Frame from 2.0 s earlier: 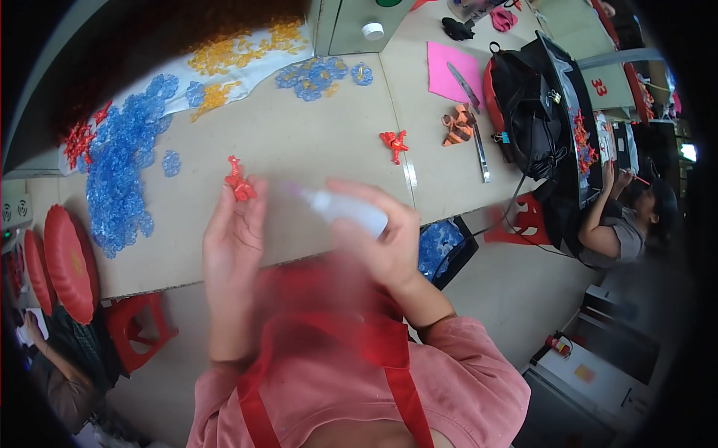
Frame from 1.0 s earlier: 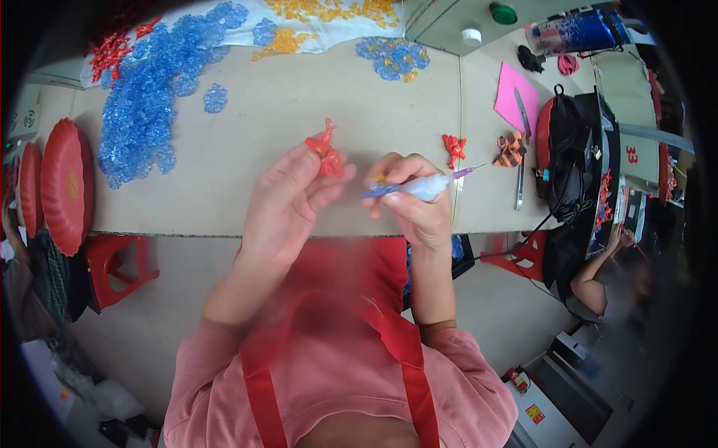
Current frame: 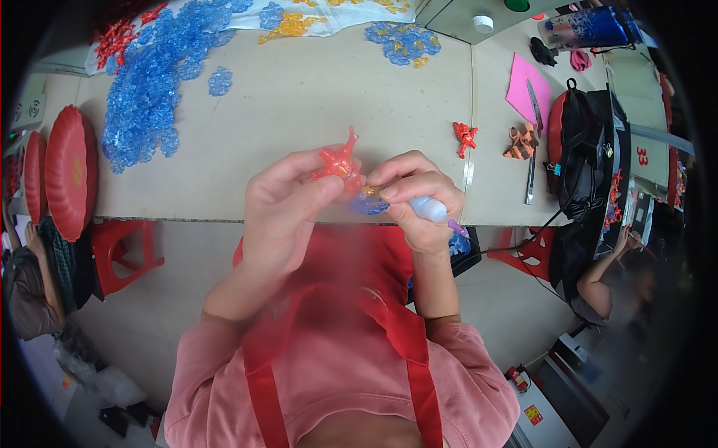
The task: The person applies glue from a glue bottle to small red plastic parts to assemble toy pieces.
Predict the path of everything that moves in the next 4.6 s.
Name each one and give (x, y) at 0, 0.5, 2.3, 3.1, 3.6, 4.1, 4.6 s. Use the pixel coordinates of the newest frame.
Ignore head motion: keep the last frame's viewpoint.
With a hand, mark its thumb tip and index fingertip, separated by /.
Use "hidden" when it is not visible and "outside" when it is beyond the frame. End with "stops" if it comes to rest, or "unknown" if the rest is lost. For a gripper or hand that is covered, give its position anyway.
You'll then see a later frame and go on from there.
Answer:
white glue bottle with purple nozzle: (430, 209) (422, 215) (385, 220) (413, 203) (415, 212) (412, 229) (399, 233)
blue plastic base with amber piece: (368, 203) (361, 203) (347, 197) (360, 195) (360, 206) (355, 212) (352, 208)
left hand: (326, 181)/(339, 146) (332, 179)/(340, 148) (322, 169)/(326, 151) (321, 168)/(333, 150) (332, 183)/(334, 169) stops
right hand: (375, 203)/(385, 195) (373, 199)/(380, 191) (357, 190)/(355, 184) (363, 195)/(373, 180) (372, 201)/(378, 189) (372, 203)/(372, 198) (370, 200)/(368, 198)

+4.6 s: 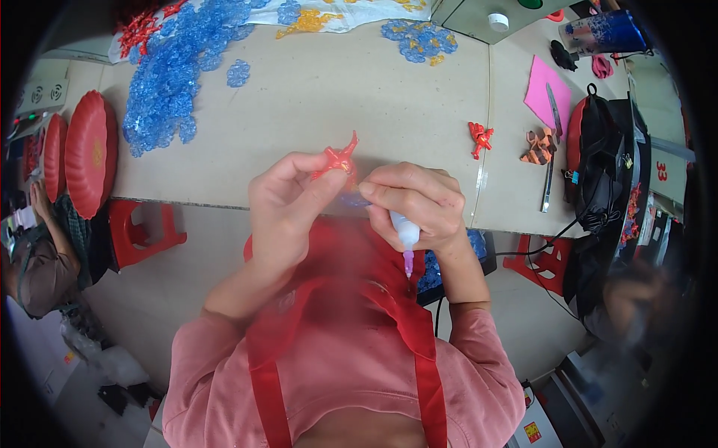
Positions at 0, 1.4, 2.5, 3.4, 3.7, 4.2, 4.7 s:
white glue bottle with purple nozzle: (405, 228) (430, 235) (404, 242) (406, 246) (408, 245) (448, 124) (447, 187)
red plastic toy figure: (340, 161) (324, 146) (325, 148) (331, 150) (333, 151) (321, 142) (349, 153)
blue plastic base with amber piece: (355, 198) (399, 105) (399, 105) (399, 105) (399, 105) (399, 105) (389, 185)
left hand: (335, 176)/(339, 163) (305, 153)/(325, 144) (306, 156)/(330, 144) (315, 161)/(332, 137) (317, 161)/(333, 134) (301, 149)/(324, 138) (325, 162)/(348, 137)
right hand: (378, 194)/(374, 191) (397, 238)/(428, 198) (385, 232)/(399, 212) (383, 235)/(399, 217) (389, 235)/(404, 211) (417, 121)/(436, 104) (409, 195)/(419, 176)

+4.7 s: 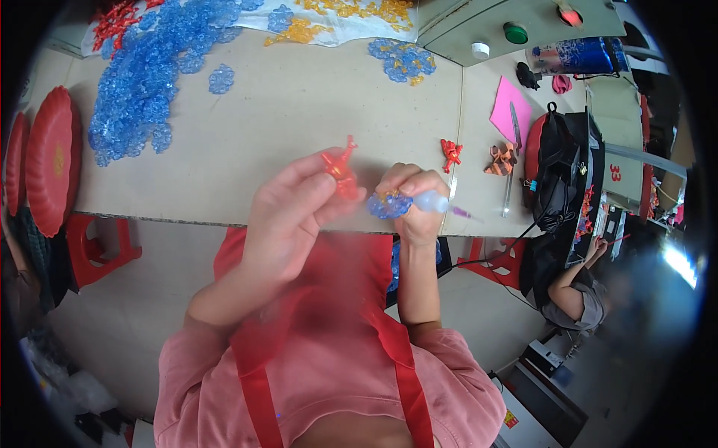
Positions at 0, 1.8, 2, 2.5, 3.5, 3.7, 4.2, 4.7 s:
white glue bottle with purple nozzle: (430, 202) (389, 236) (394, 227) (392, 227) (392, 224) (387, 220) (397, 217) (396, 219)
blue plastic base with amber piece: (389, 204) (367, 194) (369, 190) (362, 200) (364, 199) (359, 194) (369, 188) (369, 193)
left hand: (320, 179)/(339, 155) (337, 175)/(339, 168) (339, 172)/(341, 165) (338, 175)/(339, 170) (337, 173)/(340, 164) (336, 173)/(336, 162) (334, 180)/(334, 161) (338, 188)/(334, 169)
right hand: (395, 209)/(404, 192) (360, 205)/(365, 201) (358, 200)/(365, 190) (363, 196)/(373, 189) (365, 197)/(371, 188) (361, 194)/(368, 185) (371, 186)/(376, 176) (368, 192)/(374, 183)

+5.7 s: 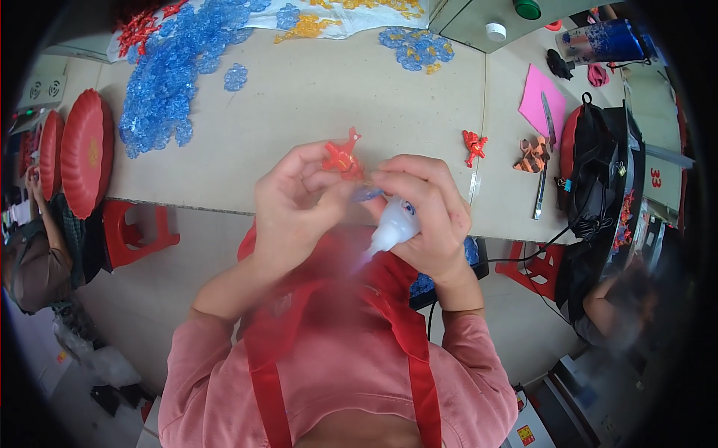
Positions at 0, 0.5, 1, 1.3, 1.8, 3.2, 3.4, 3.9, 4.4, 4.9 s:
white glue bottle with purple nozzle: (396, 223) (406, 231) (421, 200) (419, 210) (400, 267) (410, 209) (413, 210) (424, 219) (411, 224) (400, 213)
red plastic toy figure: (344, 157) (355, 177) (368, 145) (369, 150) (353, 206) (355, 164) (357, 163) (361, 167) (351, 170) (342, 160)
blue plastic base with amber piece: (365, 194) (371, 213) (388, 178) (386, 186) (369, 237) (373, 196) (376, 196) (374, 205) (363, 208) (358, 197)
left hand: (347, 186)/(341, 149) (352, 205)/(355, 170) (365, 170)/(373, 154) (363, 177)/(375, 162) (349, 226)/(356, 202) (345, 186)/(359, 164) (342, 186)/(357, 166) (345, 195)/(353, 165) (339, 198)/(348, 166) (338, 189)/(349, 160)
right hand: (371, 197)/(382, 184) (371, 211)/(390, 199) (383, 182)/(405, 161) (381, 187)/(405, 164) (375, 236)/(380, 224) (365, 200)/(387, 163) (367, 201)/(391, 169) (373, 207)/(386, 192) (364, 207)/(372, 196) (360, 201)/(364, 187)

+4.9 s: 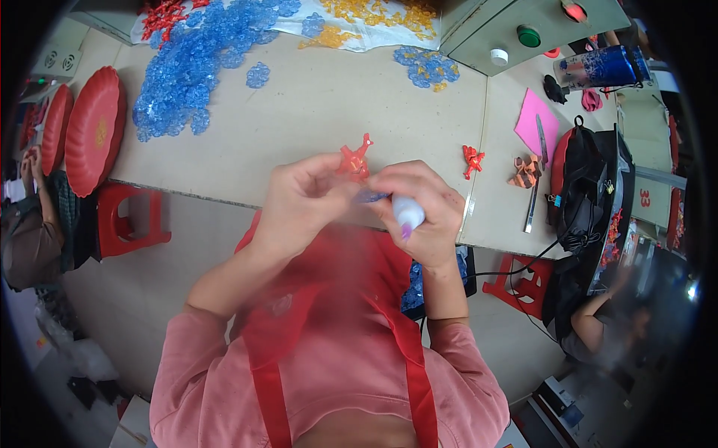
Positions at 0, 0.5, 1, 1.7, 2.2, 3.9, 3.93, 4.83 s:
white glue bottle with purple nozzle: (407, 212) (413, 203) (404, 227) (394, 258) (404, 257) (425, 210) (425, 210) (395, 223)
red plastic toy figure: (356, 160) (364, 158) (358, 178) (336, 195) (353, 189) (375, 155) (375, 154) (340, 168)
blue plastic base with amber piece: (369, 195) (377, 189) (363, 212) (348, 233) (358, 229) (383, 196) (384, 196) (354, 203)
left hand: (350, 187)/(362, 161) (355, 183)/(369, 164) (346, 200)/(364, 176) (327, 222)/(356, 193) (339, 214)/(369, 183) (364, 179)/(376, 162) (365, 179)/(376, 162) (330, 193)/(349, 151)
right hand: (370, 199)/(377, 185) (369, 191)/(398, 161) (361, 213)/(392, 182) (347, 225)/(369, 219) (363, 218)/(384, 214) (375, 199)/(395, 177) (373, 199)/(394, 177) (355, 191)/(374, 178)

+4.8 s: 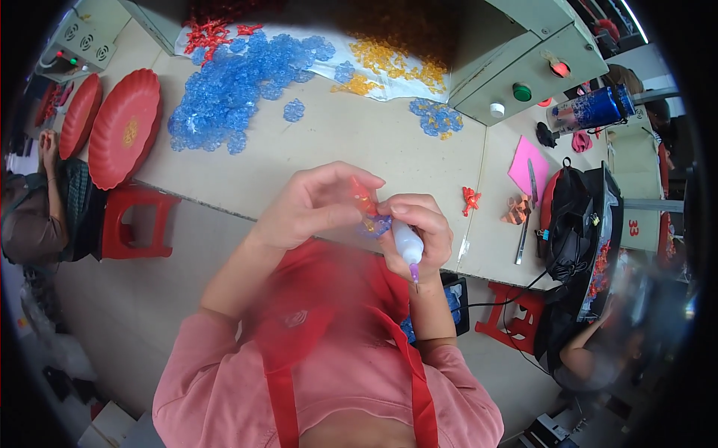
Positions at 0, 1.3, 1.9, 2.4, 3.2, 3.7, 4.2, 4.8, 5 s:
white glue bottle with purple nozzle: (407, 243) (412, 207) (426, 218) (448, 276) (425, 274) stops
red plastic toy figure: (363, 197) (116, 112) stops
blue plastic base with amber piece: (376, 225) (126, 113) stops
red plastic toy figure: hidden hidden (259, 29) (383, 177) (377, 184) stops
left hand: (356, 216)/(373, 184) (180, 53)/(184, 30) (259, 44)/(256, 26) (362, 174)/(381, 165) (362, 181)/(378, 166) stops
right hand: (375, 217)/(393, 206) (387, 207)/(405, 182) (409, 228)/(430, 203) (420, 280)/(450, 253) (404, 268)/(426, 245) stops

